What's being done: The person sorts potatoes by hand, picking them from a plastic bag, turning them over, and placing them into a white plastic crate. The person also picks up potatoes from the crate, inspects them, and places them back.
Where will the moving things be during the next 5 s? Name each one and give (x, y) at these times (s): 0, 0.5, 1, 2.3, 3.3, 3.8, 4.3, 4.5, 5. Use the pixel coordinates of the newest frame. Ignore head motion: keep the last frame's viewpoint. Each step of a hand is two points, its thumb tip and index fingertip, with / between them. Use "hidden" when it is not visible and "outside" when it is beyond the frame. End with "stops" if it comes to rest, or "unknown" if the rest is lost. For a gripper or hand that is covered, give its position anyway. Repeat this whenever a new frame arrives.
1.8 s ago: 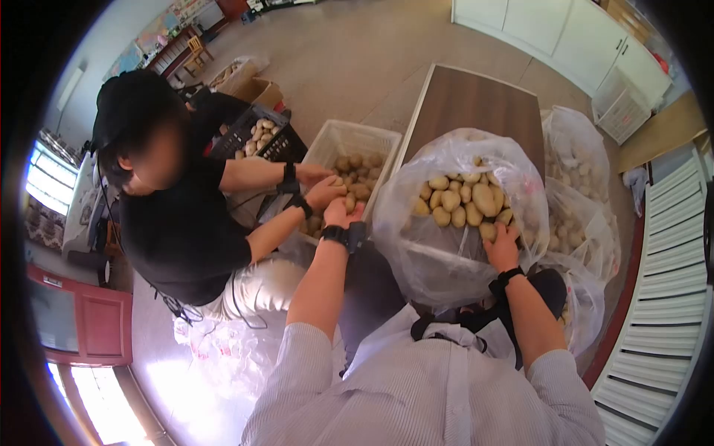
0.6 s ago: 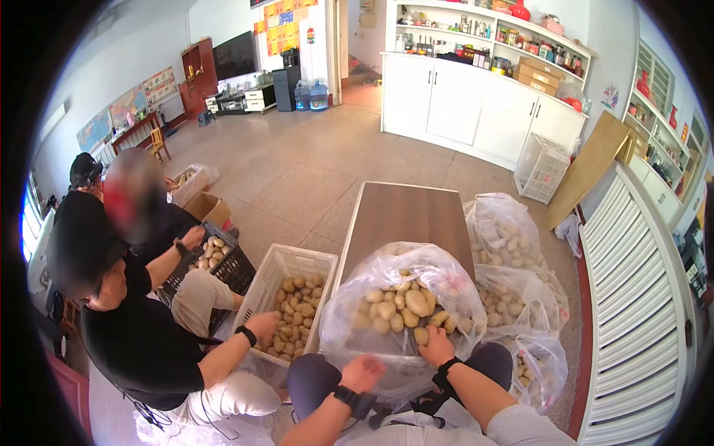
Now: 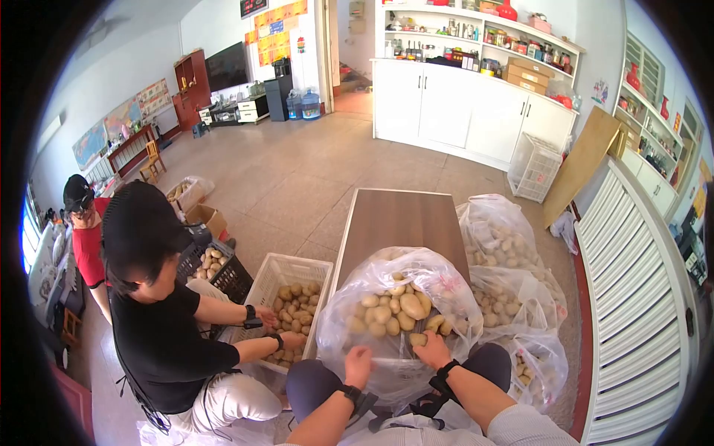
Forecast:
yellow potato: (417, 340) (394, 355) (389, 361) (293, 328) hidden hidden hidden hidden hidden
yellow potato: (435, 323) (435, 323) (435, 323) (435, 323) (414, 342) (413, 342) (394, 346) (380, 348) (360, 339)
left hand: (370, 352)/(370, 350) (381, 355)/(382, 351) (383, 357)/(388, 353) (288, 325)/(296, 322) (320, 327)/(322, 327) (338, 335)/(341, 336) (359, 343)/(361, 343) (367, 346)/(369, 346) (354, 339)/(356, 335)
right hand: (416, 348)/(427, 333) (400, 347)/(394, 354) (397, 346)/(399, 367) (407, 340)/(409, 337) (417, 350)/(417, 332) (415, 347)/(415, 333) (403, 336)/(397, 338) (387, 337)/(382, 343) (397, 334)/(399, 332)

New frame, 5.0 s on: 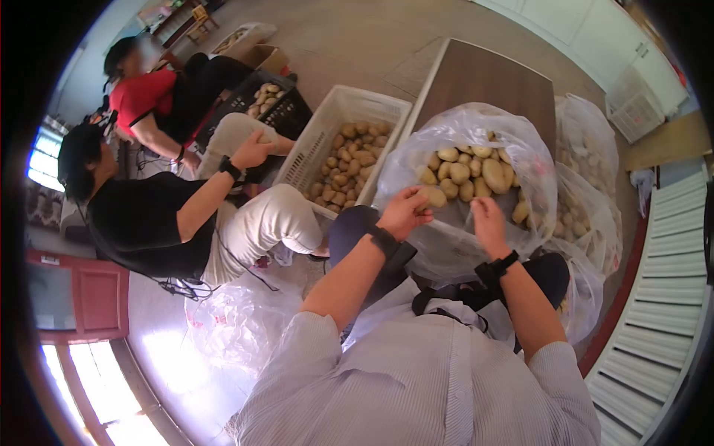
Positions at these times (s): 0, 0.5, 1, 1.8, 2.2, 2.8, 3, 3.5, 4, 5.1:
yellow potato: (433, 196) (364, 163) (347, 174) hidden hidden hidden hidden hidden hidden hidden
yellow potato: hidden hidden hidden hidden (519, 211) (506, 216) (512, 213) (514, 203) (457, 219) (352, 170)
left hand: (425, 194)/(428, 190) (358, 161)/(358, 155) (351, 172)/(349, 174) (352, 162)/(354, 164) (388, 171)/(388, 171) (413, 190)/(414, 189) (413, 192)/(415, 190) (420, 194)/(421, 194) (446, 214)/(447, 198) (353, 174)/(348, 169)
right hand: (474, 203)/(475, 201) (519, 207)/(532, 199) (529, 201)/(533, 209) (533, 207)/(531, 213) (516, 214)/(525, 213) (500, 226)/(513, 208) (504, 219)/(516, 209) (517, 207)/(513, 205) (471, 209)/(463, 222) (488, 219)/(495, 212)

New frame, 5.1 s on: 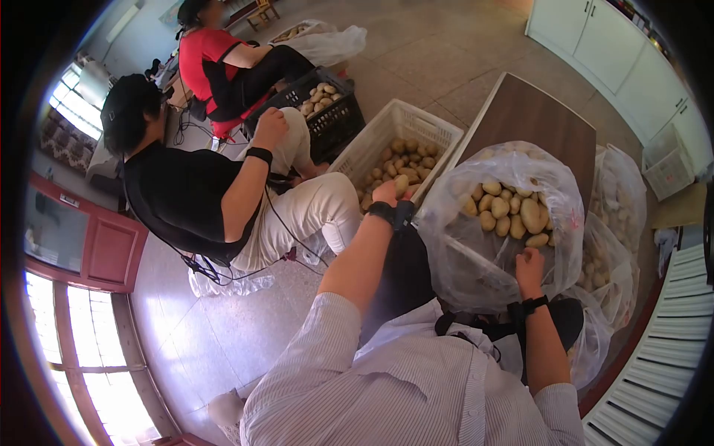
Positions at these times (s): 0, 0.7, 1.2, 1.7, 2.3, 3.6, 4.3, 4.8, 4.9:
yellow potato: hidden (529, 259) (526, 254) (501, 257) (475, 247) (396, 191) hidden hidden hidden
oblong yellow potato: (538, 240) (538, 240) (538, 240) (538, 240) (538, 240) (533, 247) (518, 258) (495, 254) (491, 253)
left hand: (400, 189)/(396, 183) (394, 183)/(391, 187) (415, 181)/(415, 181) (472, 232)/(472, 232) (474, 235)/(478, 239) (396, 186)/(397, 183) (443, 200)/(445, 200) (480, 246)/(479, 241) (481, 249)/(481, 243)
right hand: (519, 256)/(526, 250) (524, 264)/(535, 254) (522, 258)/(533, 246) (511, 252)/(501, 255) (490, 248)/(485, 258) (524, 256)/(532, 246) (513, 258)/(518, 246) (495, 256)/(489, 253) (493, 253)/(486, 261)

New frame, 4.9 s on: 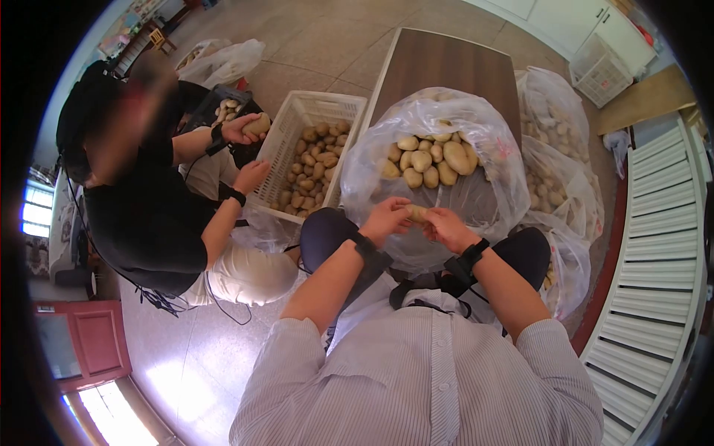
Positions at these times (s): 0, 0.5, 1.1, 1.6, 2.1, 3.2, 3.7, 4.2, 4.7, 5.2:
oblong yellow potato: (416, 212) (399, 201) (339, 171) (313, 183) hidden hidden hidden hidden hidden hidden
yellow potato: (431, 177) (431, 177) hidden hidden hidden (413, 197) (397, 209) (332, 171) (307, 185) hidden
yellow potato: (413, 177) (413, 177) (413, 177) (413, 177) (413, 177) (413, 177) (413, 177) (414, 183) (413, 185) (413, 199)
left hand: (409, 209)/(409, 203) (398, 198)/(401, 193) (331, 166)/(333, 161) (305, 177)/(306, 175) (312, 171)/(315, 169) (369, 184)/(373, 181) (390, 200)/(395, 197) (321, 169)/(327, 164) (301, 181)/(301, 177) (300, 184)/(302, 185)
right hand: (424, 210)/(420, 219) (418, 191)/(424, 186) (423, 178)/(421, 151) (425, 171)/(414, 151) (423, 175)/(417, 162) (417, 196)/(412, 191) (405, 192)/(399, 205) (415, 196)/(416, 176) (413, 199)/(411, 178) (421, 204)/(412, 194)

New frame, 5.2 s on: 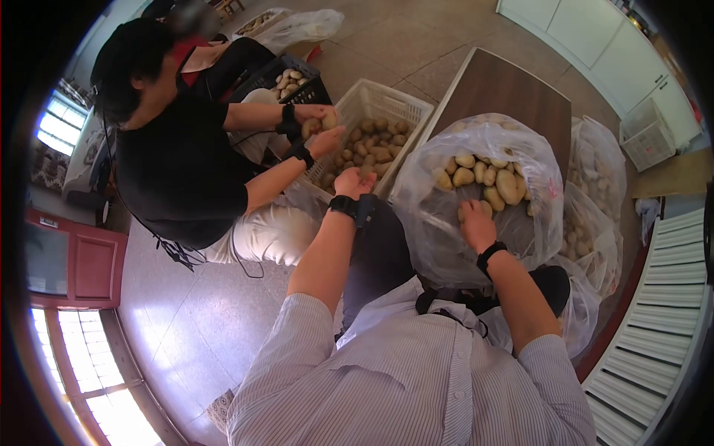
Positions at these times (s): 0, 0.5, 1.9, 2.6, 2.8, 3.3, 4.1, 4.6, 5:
yellow potato: (463, 212) (475, 212) (393, 170) (360, 179) hidden hidden hidden hidden hidden
yellow potato: (486, 209) hidden (483, 210) (483, 213) (481, 217) (476, 225) (433, 207) (373, 166) (356, 172)
left hand: (357, 168)/(358, 170) (371, 159)/(374, 157) (389, 159)/(393, 158) (352, 168)/(354, 173) (367, 161)/(366, 164) (420, 181)/(421, 180) (430, 195)/(436, 195) (368, 159)/(371, 156) (352, 165)/(354, 161)
right hand: (470, 219)/(464, 206) (475, 219)/(479, 200) (481, 222)/(485, 204) (482, 225)/(486, 208) (482, 227)/(485, 210) (480, 222)/(477, 220) (460, 214)/(453, 226) (477, 233)/(488, 234) (472, 236)/(484, 241)

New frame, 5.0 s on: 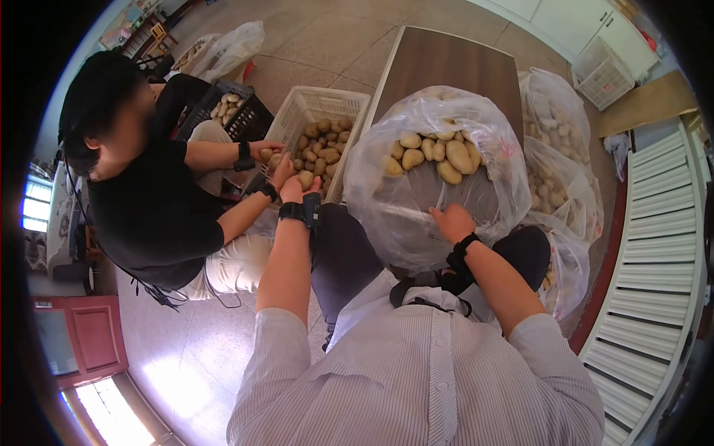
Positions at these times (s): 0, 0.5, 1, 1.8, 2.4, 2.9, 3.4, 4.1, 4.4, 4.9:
small yellow potato: hidden hidden hidden hidden (426, 176) (432, 185) (414, 195) (329, 165) hidden hidden
left hand: (297, 174)/(300, 170) (300, 171)/(302, 172) (308, 167)/(309, 169) (315, 155)/(315, 158) (362, 162)/(366, 163) (409, 194)/(410, 197) (408, 191)/(414, 193) (321, 156)/(323, 155) (312, 165)/(311, 168) (316, 164)/(312, 161)
right hand: (433, 214)/(448, 216) (443, 197)/(448, 201) (441, 194)/(450, 197) (439, 205)/(446, 203) (453, 174)/(467, 159) (432, 198)/(428, 182) (411, 201)/(420, 197) (448, 178)/(451, 158) (452, 176)/(454, 150) (448, 174)/(452, 145)

